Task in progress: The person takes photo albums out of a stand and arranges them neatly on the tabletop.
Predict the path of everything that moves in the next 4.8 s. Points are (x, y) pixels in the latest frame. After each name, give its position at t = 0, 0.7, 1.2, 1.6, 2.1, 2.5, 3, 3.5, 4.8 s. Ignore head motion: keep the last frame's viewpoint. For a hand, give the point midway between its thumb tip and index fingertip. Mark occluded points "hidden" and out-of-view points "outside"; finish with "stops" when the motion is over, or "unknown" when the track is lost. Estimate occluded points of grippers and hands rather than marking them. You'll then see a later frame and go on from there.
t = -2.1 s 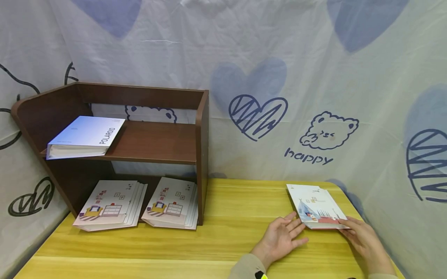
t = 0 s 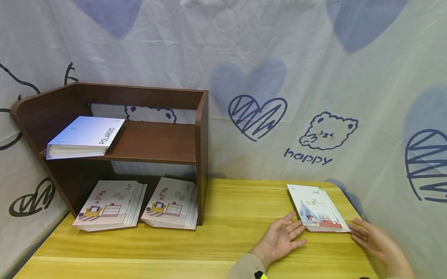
left hand: (289, 212) (290, 213) (296, 219) (302, 219) (307, 215) (301, 211) (287, 206) (269, 204) (226, 201)
right hand: (341, 214) (341, 216) (346, 209) (353, 203) (352, 199) (352, 198) (351, 196) (347, 194) (317, 195)

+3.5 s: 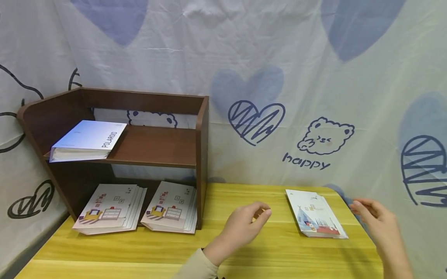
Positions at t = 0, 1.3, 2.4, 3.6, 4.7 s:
left hand: (268, 207) (225, 204) (186, 184) (134, 165) (87, 161)
right hand: (344, 197) (315, 198) (269, 198) (224, 200) (190, 207)

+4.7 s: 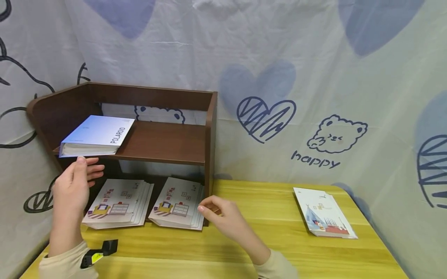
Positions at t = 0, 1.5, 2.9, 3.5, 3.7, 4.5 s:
blue Polaroid album: (98, 135) (98, 135) (98, 135) (90, 143) stops
left hand: (96, 157) (67, 155) (61, 164) (55, 166) (55, 167) (62, 166)
right hand: (198, 205) (164, 205) (127, 160) (121, 151) (121, 152) (122, 158)

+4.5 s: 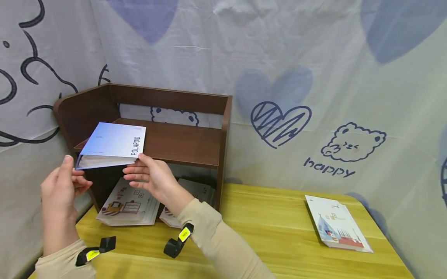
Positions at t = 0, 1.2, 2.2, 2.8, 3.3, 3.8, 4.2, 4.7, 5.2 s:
blue Polaroid album: (112, 144) (111, 144) (114, 143) (123, 143) (133, 144) (138, 145) (141, 147) (152, 156) (160, 163)
left hand: (83, 163) (92, 162) (96, 165) (103, 164) (111, 164) (115, 165) (116, 167) (125, 171) (133, 174)
right hand: (139, 157) (139, 165) (142, 167) (149, 169) (156, 173) (160, 177) (160, 177) (167, 186) (172, 192)

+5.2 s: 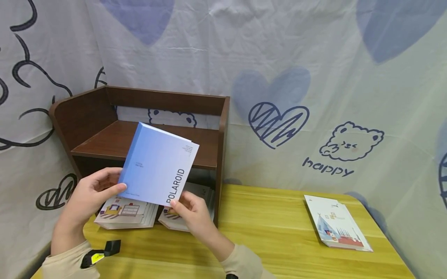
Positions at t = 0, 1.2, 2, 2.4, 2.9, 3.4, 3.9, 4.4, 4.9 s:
blue Polaroid album: (158, 165) (181, 178) (191, 187) (196, 190) (207, 194) (213, 198) (220, 202) (226, 206) (234, 209)
left hand: (131, 176) (152, 186) (163, 192) (169, 193) (179, 198) (187, 201) (192, 205) (198, 207) (204, 210)
right hand: (171, 194) (189, 207) (195, 214) (200, 218) (208, 222) (214, 225) (219, 229) (224, 232) (231, 234)

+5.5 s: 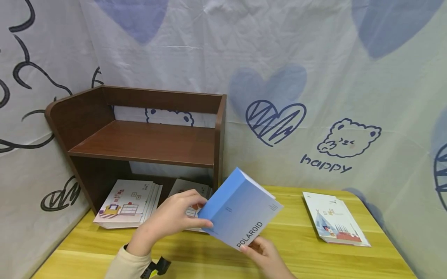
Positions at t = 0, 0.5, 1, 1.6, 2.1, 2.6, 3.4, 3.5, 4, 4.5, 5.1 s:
blue Polaroid album: (240, 209) (250, 212) (257, 210) (259, 208) (261, 203) (264, 201) (273, 196) (275, 194) (282, 190) (285, 190) (285, 191)
left hand: (210, 213) (219, 216) (227, 216) (232, 212) (236, 209) (240, 211) (250, 209) (252, 208) (259, 205) (263, 203) (263, 203)
right hand: (237, 236) (246, 236) (257, 234) (260, 230) (266, 225) (273, 221) (287, 214) (289, 213) (297, 208) stops

